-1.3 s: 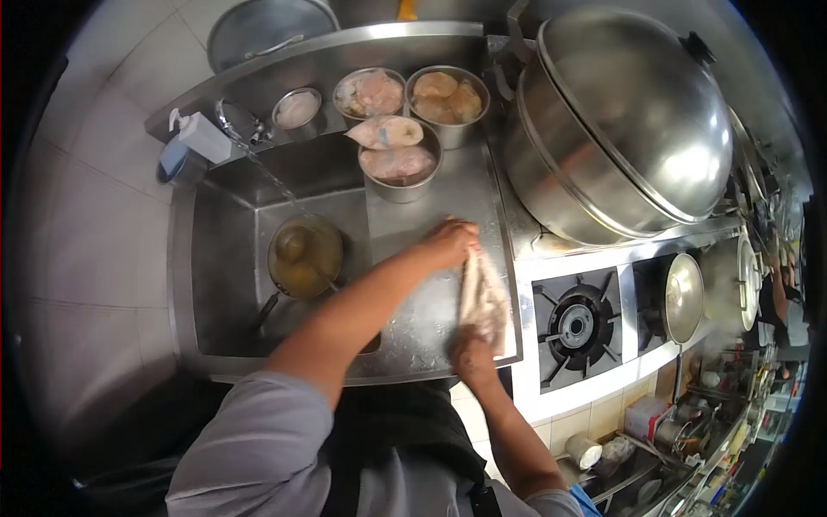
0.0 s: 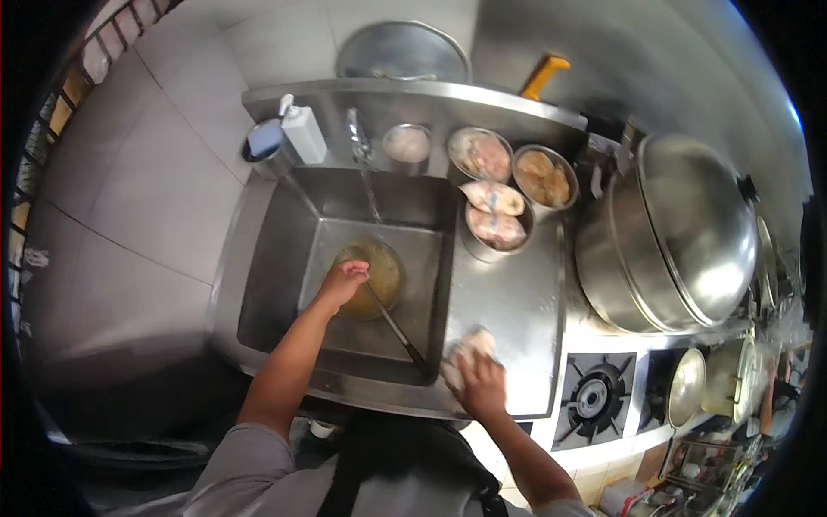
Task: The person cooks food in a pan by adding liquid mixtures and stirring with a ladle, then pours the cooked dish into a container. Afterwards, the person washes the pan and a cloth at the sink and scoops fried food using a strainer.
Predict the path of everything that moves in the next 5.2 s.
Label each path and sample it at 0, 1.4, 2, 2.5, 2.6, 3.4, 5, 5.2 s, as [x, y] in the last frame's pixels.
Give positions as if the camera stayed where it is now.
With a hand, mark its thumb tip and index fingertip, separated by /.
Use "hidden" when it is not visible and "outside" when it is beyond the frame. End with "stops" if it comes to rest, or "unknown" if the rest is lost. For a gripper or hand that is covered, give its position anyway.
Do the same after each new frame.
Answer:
off-white dish cloth: [469, 354] [430, 302] [407, 319] [392, 329] [389, 332] [476, 358] [500, 381] [500, 381]
left hand: [367, 272]/[367, 262] [429, 296]/[440, 295] [404, 347]/[414, 318] [387, 343]/[393, 324] [382, 345]/[403, 325] [351, 172]/[347, 163] unknown
right hand: [460, 378]/[466, 349] [426, 318]/[439, 297] [396, 340]/[397, 338] [397, 329]/[401, 329] [410, 331]/[414, 322] [476, 384]/[484, 368] unknown

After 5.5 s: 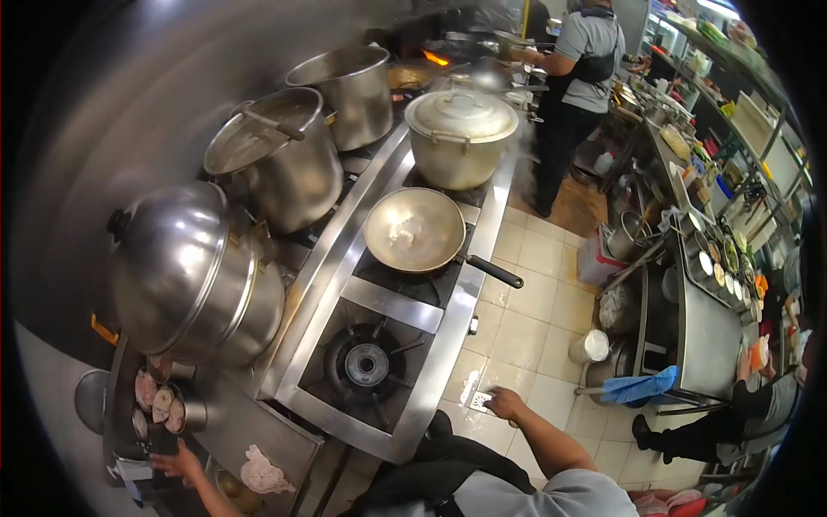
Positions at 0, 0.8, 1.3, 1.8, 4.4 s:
golden fried food pieces: hidden hidden hidden [478, 58] [453, 43]
left hand: [176, 436]/[151, 453] [518, 329]/[504, 298] [668, 346]/[662, 341] [637, 254]/[633, 254] [575, 270]/[573, 277]
right hand: [482, 400]/[487, 388] [590, 408]/[594, 407] [653, 357]/[648, 354] [651, 302]/[647, 304] [481, 55]/[482, 55]

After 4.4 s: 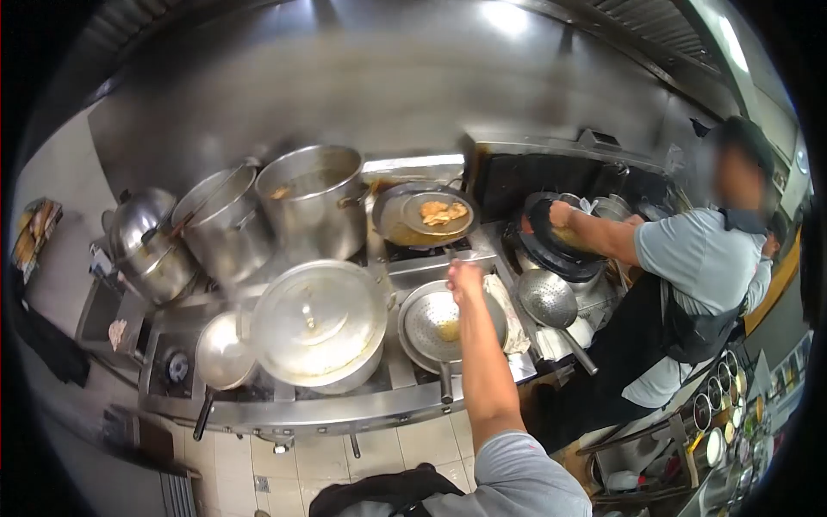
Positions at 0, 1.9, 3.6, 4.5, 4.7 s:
wire mesh strainer with long handle: [437, 216] [436, 327] hidden [466, 315] [465, 285]
golden fried food pieces: [442, 212] [444, 324] hidden [462, 303] [458, 275]
left hand: outside [266, 499]/[270, 501] unknown
right hand: [455, 256]/[456, 258] [445, 406]/[450, 407] unknown

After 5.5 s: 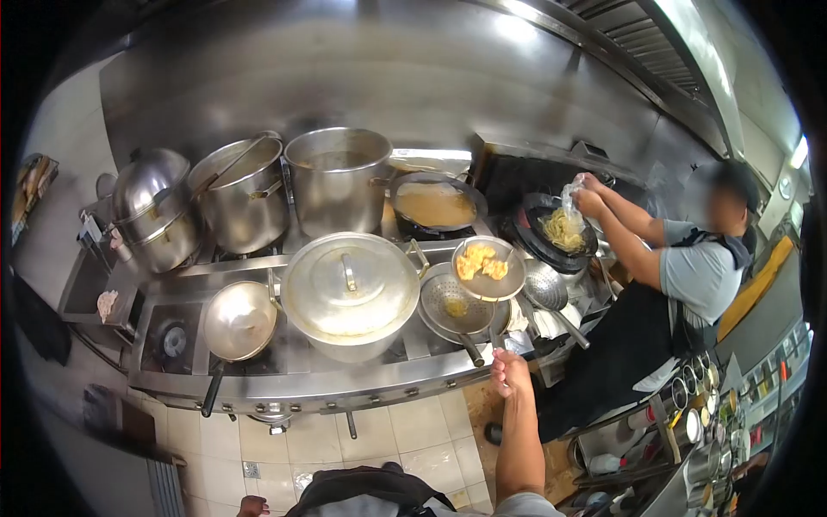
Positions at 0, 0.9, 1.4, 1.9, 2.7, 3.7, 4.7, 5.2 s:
left hand: [264, 502]/[266, 500] outside unknown

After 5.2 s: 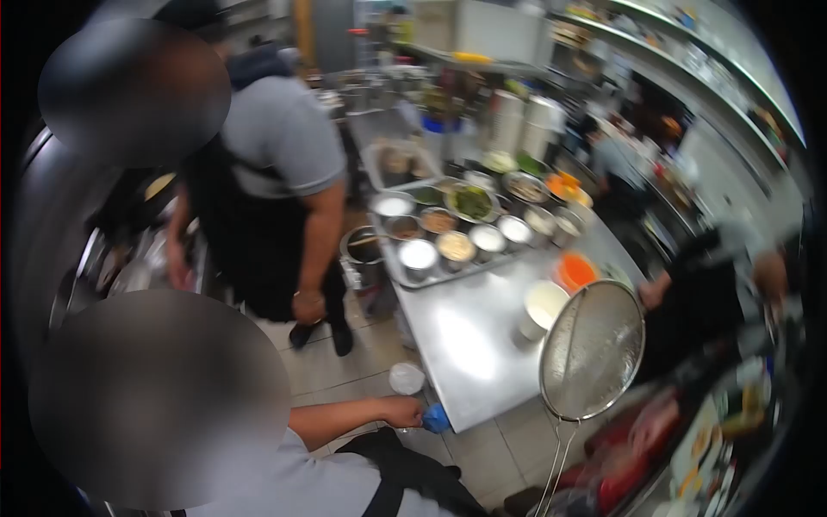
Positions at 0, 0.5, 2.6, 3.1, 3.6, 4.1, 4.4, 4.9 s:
wire mesh strainer with long handle: [563, 400] [364, 288] hidden [103, 240] [103, 239] [105, 217] [105, 204] [108, 221]

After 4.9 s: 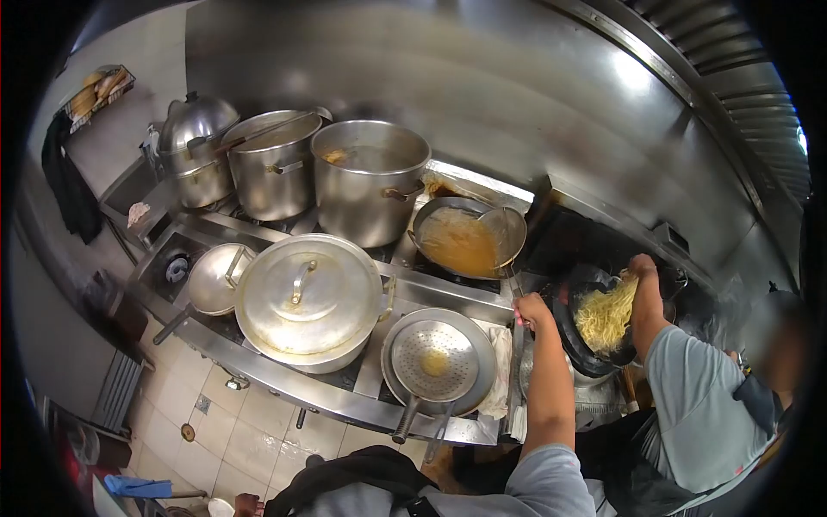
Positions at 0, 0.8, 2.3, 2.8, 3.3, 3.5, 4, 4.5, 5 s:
wire mesh strainer with long handle: [499, 238] [456, 237] [485, 221] [491, 218] [493, 219] [492, 217] [495, 235] [492, 237] [517, 239]
right hand: [515, 299]/[511, 305] [492, 299]/[491, 302] [509, 299]/[507, 304] [515, 295]/[512, 299] [517, 295]/[514, 300] [517, 296]/[514, 300] [510, 304]/[507, 309] [502, 308]/[499, 313] [510, 304]/[514, 319]

